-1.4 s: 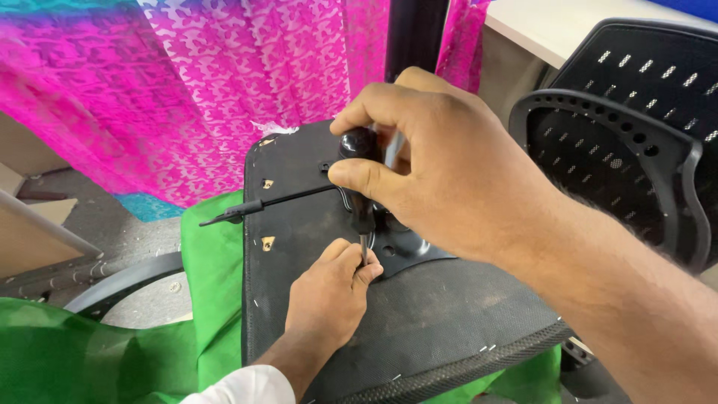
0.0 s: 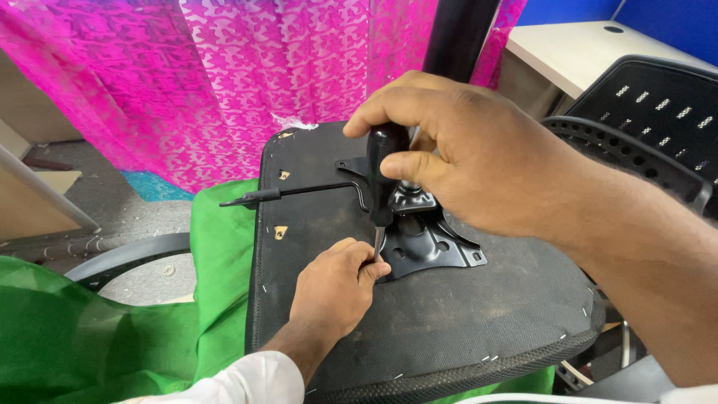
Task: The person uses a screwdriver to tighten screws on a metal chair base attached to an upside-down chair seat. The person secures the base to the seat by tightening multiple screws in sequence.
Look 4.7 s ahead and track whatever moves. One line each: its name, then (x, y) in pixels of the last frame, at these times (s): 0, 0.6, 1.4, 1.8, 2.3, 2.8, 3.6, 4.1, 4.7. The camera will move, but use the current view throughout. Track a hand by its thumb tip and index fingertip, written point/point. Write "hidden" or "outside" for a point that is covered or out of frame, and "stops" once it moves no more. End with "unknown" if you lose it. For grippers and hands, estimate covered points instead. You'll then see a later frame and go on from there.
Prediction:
right hand: (382, 167)/(356, 133) (405, 148)/(393, 122) (380, 149)/(356, 119) (374, 142)/(383, 111) (373, 151)/(363, 111) (342, 132)/(363, 105) (376, 160)/(351, 131) (374, 164)/(340, 127) (381, 156)/(388, 137)

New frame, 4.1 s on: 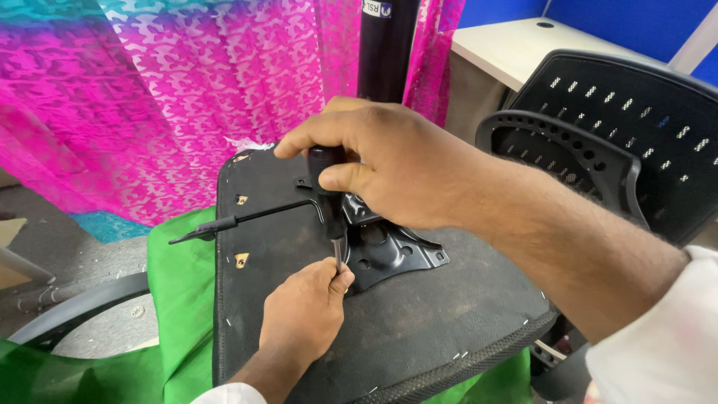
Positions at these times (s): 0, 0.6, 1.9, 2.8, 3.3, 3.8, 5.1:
black-handled screwdriver: (332, 213) (348, 209) (348, 211) (342, 215) (328, 216) (331, 214) (349, 217)
left hand: (349, 271)/(342, 277) (355, 274)/(344, 274) (347, 271)/(340, 278) (343, 271)/(343, 277) (339, 275)/(337, 274) (335, 266)/(335, 272) (342, 278)/(345, 271)
right hand: (316, 185)/(278, 152) (324, 175)/(332, 154) (330, 162)/(335, 136) (349, 182)/(306, 148) (346, 186)/(298, 151) (356, 180)/(310, 121) (324, 182)/(328, 167)

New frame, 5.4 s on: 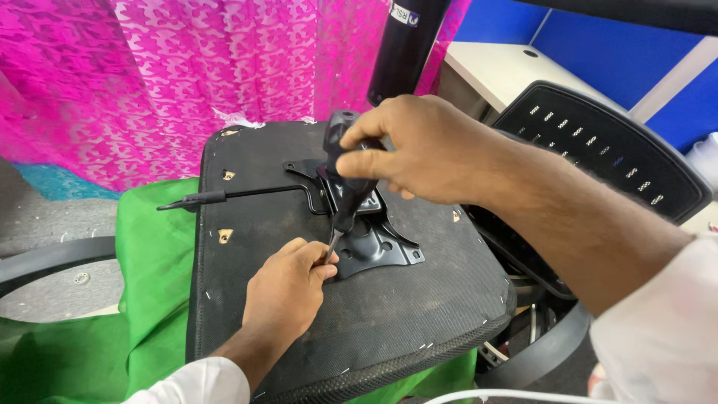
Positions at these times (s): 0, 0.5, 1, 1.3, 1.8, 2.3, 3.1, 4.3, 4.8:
black-handled screwdriver: (347, 208) (344, 206) (328, 222) (332, 220) (349, 214) (356, 210) (351, 214) (343, 212) (327, 214)
left hand: (331, 267)/(330, 264) (327, 263)/(330, 263) (330, 267)/(323, 270) (338, 271)/(323, 279) (346, 264)/(338, 263) (336, 258)/(341, 254) (334, 257)/(339, 259) (329, 258)/(338, 257) (340, 253)/(338, 257)
right hand: (348, 170)/(353, 154) (334, 157)/(347, 161) (321, 196)/(335, 187) (340, 193)/(339, 163) (347, 184)/(337, 158) (365, 170)/(371, 162) (332, 174)/(341, 160) (360, 179)/(337, 164) (315, 198)/(291, 154)

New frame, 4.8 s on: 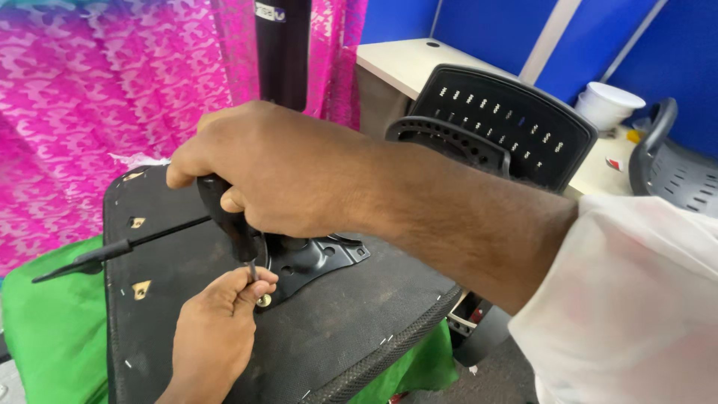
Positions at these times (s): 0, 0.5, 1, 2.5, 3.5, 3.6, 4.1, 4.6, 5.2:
black-handled screwdriver: (238, 233) (260, 230) (270, 225) (257, 229) (257, 223) (260, 215) (249, 227) (264, 223) (247, 224)
left hand: (268, 272)/(270, 276) (273, 281)/(266, 279) (274, 279)/(268, 278) (266, 289)/(264, 291) (298, 232)/(272, 229) (298, 240)/(277, 234) (296, 218)/(268, 210) (301, 231)/(295, 227) (256, 279)/(257, 266)
right hand: (204, 217)/(168, 174) (240, 204)/(213, 161) (248, 187)/(267, 169) (239, 223)/(212, 183) (248, 203)/(245, 173) (248, 207)/(230, 169) (228, 195)/(258, 182) (253, 213)/(243, 187) (216, 230)/(190, 193)

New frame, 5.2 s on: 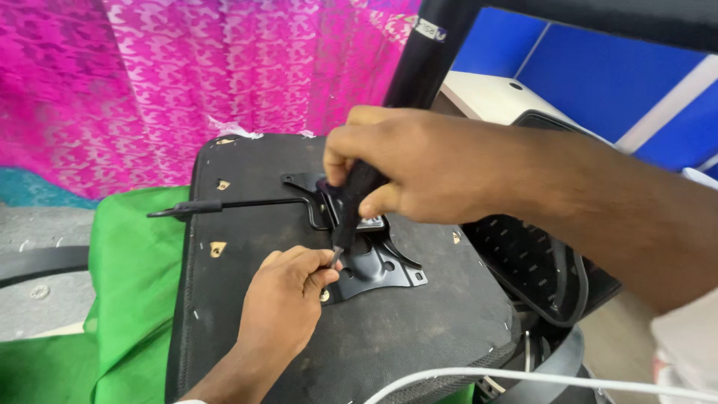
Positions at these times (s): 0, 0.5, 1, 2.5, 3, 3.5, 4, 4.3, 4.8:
left hand: (332, 271)/(333, 258) (327, 285)/(330, 274) (325, 263)/(334, 255) (337, 267)/(342, 266) (335, 268)/(339, 265) (339, 270)/(326, 263) (338, 257)/(327, 263) (338, 265)/(328, 271) (346, 271)/(344, 274)
right hand: (343, 223)/(324, 181) (355, 182)/(373, 181) (364, 164)/(414, 167) (380, 170)/(362, 146) (372, 175)/(343, 149) (368, 182)/(358, 162) (349, 199)/(334, 178) (385, 184)/(358, 162) (377, 189)/(372, 163)

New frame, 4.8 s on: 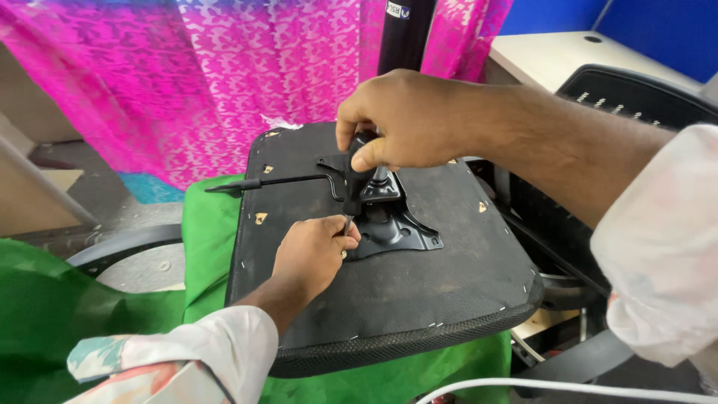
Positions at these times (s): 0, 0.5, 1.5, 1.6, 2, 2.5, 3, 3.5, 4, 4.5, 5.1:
black-handled screwdriver: (355, 191) (362, 192) (367, 196) (372, 211) (492, 315) (523, 177) (439, 222) (444, 220) (438, 217) stops
left hand: (352, 240)/(352, 244) (359, 237)/(361, 229) (346, 237)/(355, 231) (347, 241)/(354, 237) (343, 246)/(348, 234) (321, 251)/(324, 244) (341, 242)/(337, 243) stops
right hand: (352, 164)/(352, 143) (349, 167)/(364, 152) (350, 184)/(395, 177) (376, 199)/(412, 199) (495, 360)/(497, 353) (509, 178)/(497, 186) (447, 244)/(438, 240) (441, 244)/(440, 240) (439, 236)/(440, 234) stops

